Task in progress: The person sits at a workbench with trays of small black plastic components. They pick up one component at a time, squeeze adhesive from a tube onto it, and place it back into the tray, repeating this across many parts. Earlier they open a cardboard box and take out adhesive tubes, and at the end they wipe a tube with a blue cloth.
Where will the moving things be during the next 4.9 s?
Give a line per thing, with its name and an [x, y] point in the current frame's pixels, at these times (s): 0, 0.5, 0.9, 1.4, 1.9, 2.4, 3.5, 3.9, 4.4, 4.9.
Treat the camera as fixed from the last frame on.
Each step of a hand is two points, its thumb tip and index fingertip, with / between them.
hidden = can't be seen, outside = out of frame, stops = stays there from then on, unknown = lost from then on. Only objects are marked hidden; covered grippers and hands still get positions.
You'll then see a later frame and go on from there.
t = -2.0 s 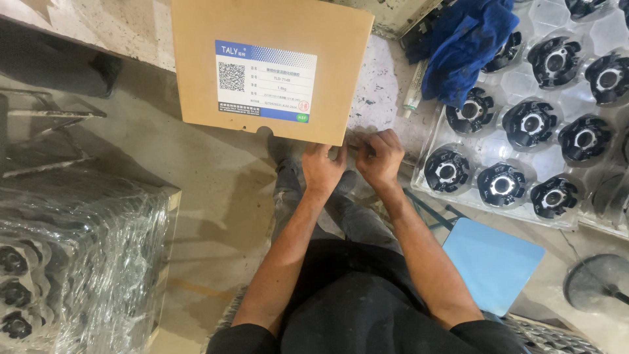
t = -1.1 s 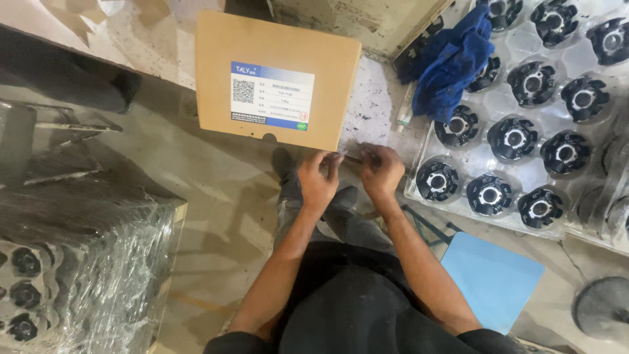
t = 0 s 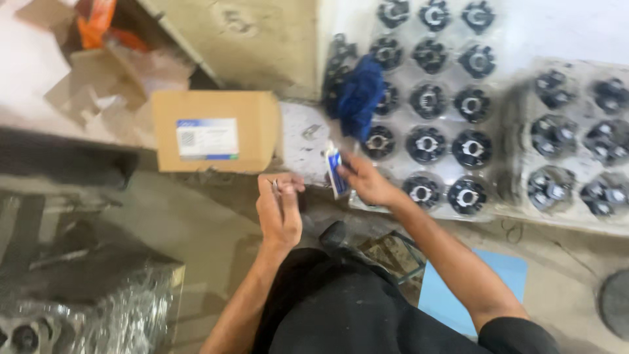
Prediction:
blue and white adhesive tube: [336, 173] [455, 204] [503, 169] [524, 164] [591, 230] [515, 267] [466, 261] [510, 260] [564, 258] [558, 248]
clear pointed nozzle: [280, 184] [412, 161] [519, 142] [582, 199] outside hidden hidden [480, 274] [576, 262] [585, 246]
left hand: [292, 183]/[291, 184] [444, 170]/[466, 163] [506, 135]/[523, 126] [542, 134]/[536, 124] [628, 241]/outside [532, 289]/[531, 285] [344, 228]/[343, 221] [487, 272]/[485, 264] [581, 267]/[572, 259] outside/[624, 245]
right hand: [336, 168]/[327, 157] [479, 168]/[454, 192] [548, 118]/[530, 155] [562, 151]/[566, 133] [625, 237]/[607, 239] [523, 283]/[523, 275] [463, 275]/[470, 269] [513, 282]/[518, 269] [589, 274]/[605, 263] [600, 262]/[587, 250]

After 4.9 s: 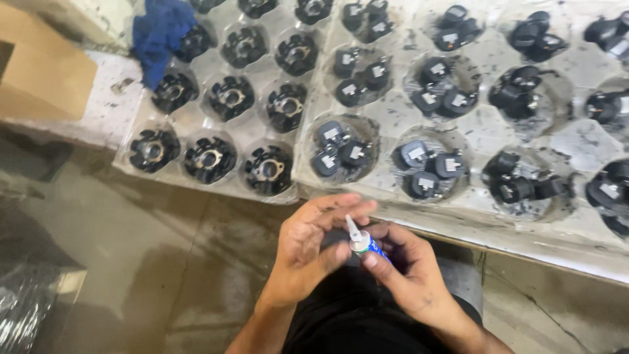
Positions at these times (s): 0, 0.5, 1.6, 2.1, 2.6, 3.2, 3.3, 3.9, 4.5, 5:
blue and white adhesive tube: [374, 252] [402, 253] [401, 263] [405, 268] [412, 303] [427, 265] [454, 267] [572, 261] [603, 263] [579, 229]
clear pointed nozzle: [353, 229] [368, 230] [367, 244] [372, 252] [385, 264] [371, 240] [386, 242] [587, 246] [588, 232] [550, 198]
black component with white label: hidden hidden hidden [474, 30] [474, 30] [474, 30] [474, 30] [474, 30] [467, 7] outside
left hand: [350, 249]/[346, 205] [382, 239]/[372, 222] [384, 256]/[371, 243] [387, 264]/[370, 250] [402, 284]/[391, 232] [392, 248]/[352, 199] [423, 250]/[373, 196] outside [483, 6]/outside outside
right hand: [366, 257]/[361, 239] [383, 252]/[405, 233] [386, 275]/[381, 253] [391, 269]/[411, 254] [414, 278]/[385, 287] [444, 289]/[457, 277] [466, 278]/[470, 254] [589, 284]/[564, 248] [607, 288]/[617, 268] [579, 252]/[597, 235]

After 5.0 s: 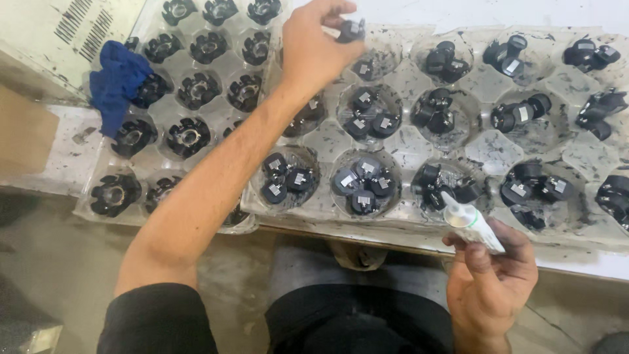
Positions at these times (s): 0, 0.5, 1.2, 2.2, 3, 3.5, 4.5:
blue and white adhesive tube: [476, 229] [479, 241] [476, 248] [497, 246] [440, 276] [429, 274] [427, 276]
clear pointed nozzle: [451, 205] [452, 220] [446, 224] [468, 220] [385, 253] [378, 249] [379, 250]
black component with white label: [351, 30] hidden hidden [358, 41] [341, 226] [339, 227] [329, 230]
black component with white label: [369, 169] [369, 169] [372, 161] [373, 48] stops
left hand: [360, 38]/[354, 11] [350, 151]/[366, 144] [358, 155]/[389, 153] [361, 57]/[382, 16] [346, 237]/[337, 202] [340, 245]/[338, 201] [334, 249]/[330, 205]
right hand: [478, 249]/[490, 233] [482, 256]/[494, 245] [480, 262]/[494, 253] [500, 267]/[516, 253] [456, 303]/[475, 289] [462, 317]/[456, 298] [468, 315]/[459, 298]

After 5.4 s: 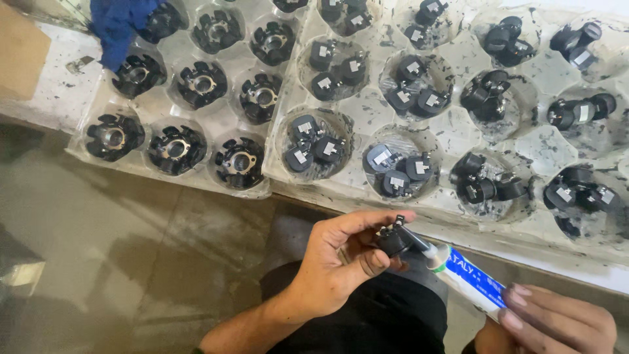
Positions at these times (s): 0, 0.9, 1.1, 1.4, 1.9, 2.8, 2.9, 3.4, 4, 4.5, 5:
blue and white adhesive tube: [472, 281] [459, 274] [474, 280] [561, 310] [539, 294] [585, 278] [555, 282] [480, 271] [468, 269] [466, 277] [465, 279]
clear pointed nozzle: [419, 244] [409, 237] [417, 240] [508, 260] [490, 249] [559, 239] [508, 247] [424, 233] [416, 230] [416, 236] [418, 239]
black component with white label: [395, 238] [383, 231] [386, 223] [427, 56] [449, 25] [444, 31] stops
black component with white label: [416, 34] [416, 34] [416, 34] hidden hidden [450, 28] [427, 108] [395, 205] [394, 205] [394, 209] [390, 209]
left hand: [385, 253]/[398, 214] [364, 234]/[397, 214] [384, 236]/[404, 203] [433, 79]/[438, 28] [444, 34]/[451, 10] [451, 38]/[489, 19] [435, 138]/[467, 83] [398, 223]/[400, 180] [393, 222]/[400, 174] [392, 228]/[401, 180] [389, 231]/[394, 185]
right hand: [512, 321]/[517, 309] [491, 321]/[485, 297] [511, 319]/[524, 311] [554, 321]/[562, 305] [556, 325]/[602, 321] [568, 294]/[595, 297] [544, 289]/[580, 298] [483, 309]/[516, 288] [488, 289]/[512, 293] [502, 325]/[498, 305] [501, 328]/[497, 311]

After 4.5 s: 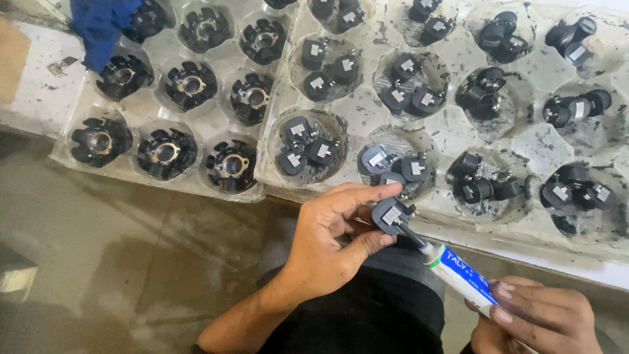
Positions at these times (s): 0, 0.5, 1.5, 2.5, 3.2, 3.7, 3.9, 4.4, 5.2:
blue and white adhesive tube: [464, 278] [463, 281] [462, 282] [540, 296] [603, 267] [602, 280] [608, 272] [509, 206] [479, 281]
clear pointed nozzle: [413, 237] [415, 240] [414, 240] [488, 231] [576, 200] [569, 212] [560, 198] [483, 157] [425, 239]
black component with white label: [390, 215] [387, 215] [389, 238] [430, 22] [408, 27] stops
black component with white label: [424, 8] [424, 8] [424, 8] [424, 8] [424, 8] outside outside [355, 191] [400, 215]
left hand: [388, 236]/[397, 187] [386, 238]/[390, 192] [374, 253]/[389, 221] [437, 44]/[436, 10] outside outside outside [398, 222]/[396, 163] [408, 238]/[417, 192]
right hand: [500, 326]/[496, 307] [499, 329]/[495, 312] [481, 320]/[495, 310] [547, 308]/[581, 318] [590, 281]/[600, 287] [605, 295]/outside [603, 278]/outside [522, 232]/[525, 223] [485, 311]/[516, 303]

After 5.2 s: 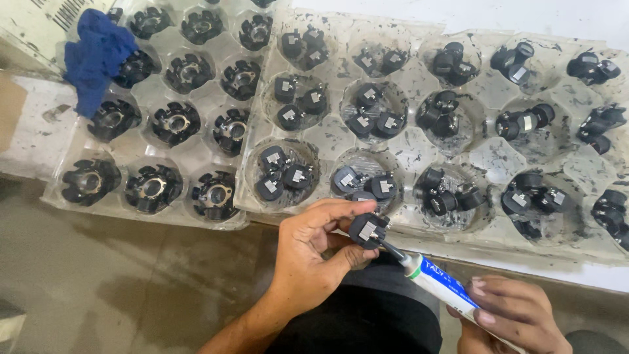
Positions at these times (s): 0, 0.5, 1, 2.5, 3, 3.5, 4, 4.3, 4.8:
blue and white adhesive tube: [447, 288] [445, 286] [444, 290] [441, 289] [501, 301] [502, 301] [521, 296] [526, 301] [559, 297]
clear pointed nozzle: [395, 252] [393, 254] [394, 255] [392, 252] [447, 252] [450, 248] [464, 239] [470, 240] [517, 247]
black component with white label: [369, 230] [366, 234] [364, 232] [364, 249] [359, 110] [377, 25] [381, 33] [383, 38] [383, 38]
black component with white label: [445, 126] [445, 126] [445, 126] [445, 126] [445, 126] [445, 126] [445, 126] [452, 129] [434, 154]
left hand: [367, 250]/[369, 208] [364, 255]/[368, 210] [364, 253]/[365, 209] [350, 258]/[367, 231] [355, 137]/[348, 98] [361, 35]/[376, 11] [400, 34]/[425, 10] [452, 121]/[464, 112] [451, 177]/[469, 138]
right hand: [456, 318]/[480, 306] [483, 333]/[470, 314] [465, 325]/[471, 313] [471, 324]/[473, 308] [517, 339]/[538, 313] [510, 314]/[544, 315] [516, 297]/[553, 311] [524, 305]/[555, 325] [551, 304]/[585, 315]

